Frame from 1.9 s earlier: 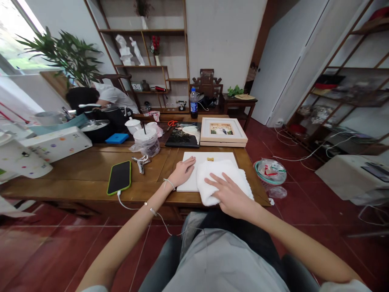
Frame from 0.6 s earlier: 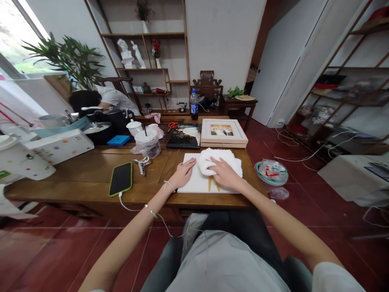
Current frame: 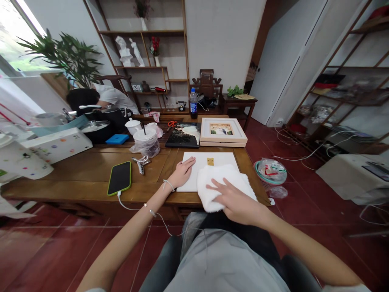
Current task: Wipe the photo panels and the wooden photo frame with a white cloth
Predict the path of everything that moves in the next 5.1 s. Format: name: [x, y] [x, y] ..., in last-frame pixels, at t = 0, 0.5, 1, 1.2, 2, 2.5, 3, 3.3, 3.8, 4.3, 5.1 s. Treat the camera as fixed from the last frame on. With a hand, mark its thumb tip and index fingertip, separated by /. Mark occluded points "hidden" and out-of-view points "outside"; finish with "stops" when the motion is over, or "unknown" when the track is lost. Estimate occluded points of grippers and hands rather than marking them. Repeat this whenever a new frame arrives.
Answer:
white cloth: [224, 186] [233, 165] [237, 172] [243, 187] [234, 163] [240, 182] [218, 155] [223, 155] [235, 159] [201, 154] [218, 162]
right hand: [230, 206]/[210, 203] [236, 179]/[223, 172] [242, 189]/[227, 188] [251, 207]/[233, 206] [233, 178]/[220, 173] [249, 200]/[232, 194] [212, 156]/[206, 157] [214, 155]/[210, 154] [228, 158]/[222, 155] [193, 155]/[191, 154] [211, 171]/[203, 166]

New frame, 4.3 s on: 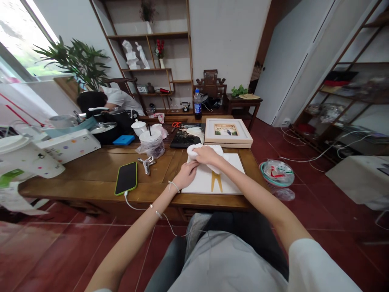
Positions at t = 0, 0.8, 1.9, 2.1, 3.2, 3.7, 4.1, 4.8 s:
white cloth: [205, 155] [223, 163] [217, 158] [219, 163] [209, 168] [222, 174] [240, 162] [242, 170]
left hand: [197, 168]/[204, 164] [196, 169]/[203, 163] [196, 168]/[203, 163] [196, 169]/[203, 163] [192, 161]/[197, 155] [199, 168]/[201, 162] stops
right hand: [198, 156]/[196, 155] [216, 172]/[207, 167] [211, 165]/[203, 161] [211, 174]/[203, 169] [201, 185]/[195, 180] [227, 187]/[216, 185] [239, 174]/[229, 169] [244, 183]/[230, 176]

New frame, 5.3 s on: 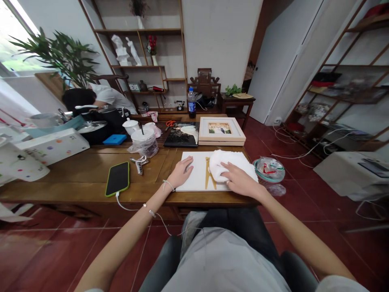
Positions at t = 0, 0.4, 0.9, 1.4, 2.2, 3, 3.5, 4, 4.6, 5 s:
white cloth: [232, 167] [235, 174] [219, 159] [222, 184] [217, 165] [215, 158] [217, 183] [199, 156] [235, 159] [232, 161]
right hand: [230, 181]/[219, 177] [234, 184]/[222, 179] [213, 169]/[205, 165] [221, 208]/[210, 205] [209, 180]/[202, 177] [202, 166]/[198, 161] [215, 204]/[204, 201] [197, 160]/[191, 160] [232, 161]/[226, 159] [230, 164]/[222, 161]

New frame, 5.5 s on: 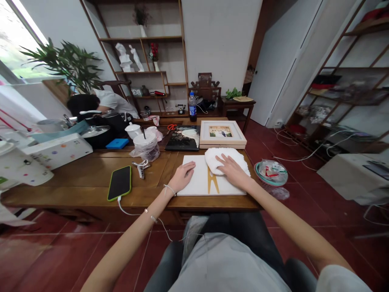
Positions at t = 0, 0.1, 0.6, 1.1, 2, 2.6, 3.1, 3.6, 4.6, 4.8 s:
white cloth: [226, 161] [227, 161] [234, 187] [227, 159] [232, 172] [222, 160] [223, 184] [219, 158] [216, 160] [213, 161]
right hand: [227, 170]/[217, 169] [228, 173]/[216, 170] [241, 206]/[223, 202] [222, 169]/[216, 165] [230, 184]/[220, 179] [217, 172]/[208, 169] [222, 201]/[210, 198] [206, 161]/[203, 159] [205, 166]/[200, 162] [207, 171]/[199, 166]

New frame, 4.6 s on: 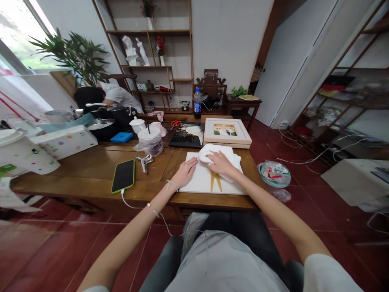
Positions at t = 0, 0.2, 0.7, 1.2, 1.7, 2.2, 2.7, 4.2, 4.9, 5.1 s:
white cloth: [219, 159] [217, 159] [221, 185] [209, 170] [222, 177] [204, 155] [243, 162] [236, 175] [236, 175] [239, 187]
right hand: [209, 164]/[204, 160] [210, 169]/[202, 164] [214, 204]/[206, 199] [196, 184]/[194, 177] [219, 191]/[212, 190] [198, 156]/[194, 157] [236, 164]/[231, 163] [245, 192]/[229, 188] [237, 192]/[223, 187] [246, 206]/[229, 200]

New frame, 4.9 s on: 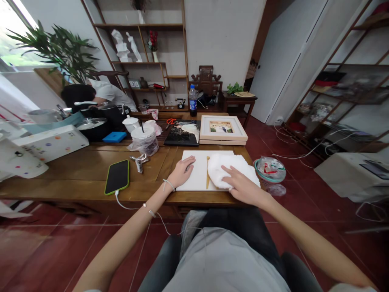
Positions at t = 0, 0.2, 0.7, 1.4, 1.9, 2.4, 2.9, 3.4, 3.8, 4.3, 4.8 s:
white cloth: [233, 172] [236, 184] [224, 155] [224, 180] [220, 155] [219, 174] [217, 160] [211, 176] [217, 168] [205, 175] [226, 160]
left hand: [193, 166]/[198, 161] [193, 166]/[198, 161] [193, 166]/[198, 161] [193, 166]/[197, 161] [193, 166]/[198, 161] [193, 166]/[198, 161] [193, 166]/[198, 160] [189, 162]/[196, 158] [190, 163]/[197, 160] [188, 159]/[195, 156] [194, 167]/[198, 162]
right hand: [234, 188]/[220, 184] [243, 202]/[226, 197] [213, 159]/[209, 160] [221, 199]/[210, 196] [207, 157]/[204, 156] [210, 193]/[203, 187] [207, 170]/[200, 165] [201, 194]/[195, 189] [209, 175]/[202, 171] [201, 194]/[192, 192] [226, 161]/[222, 151]

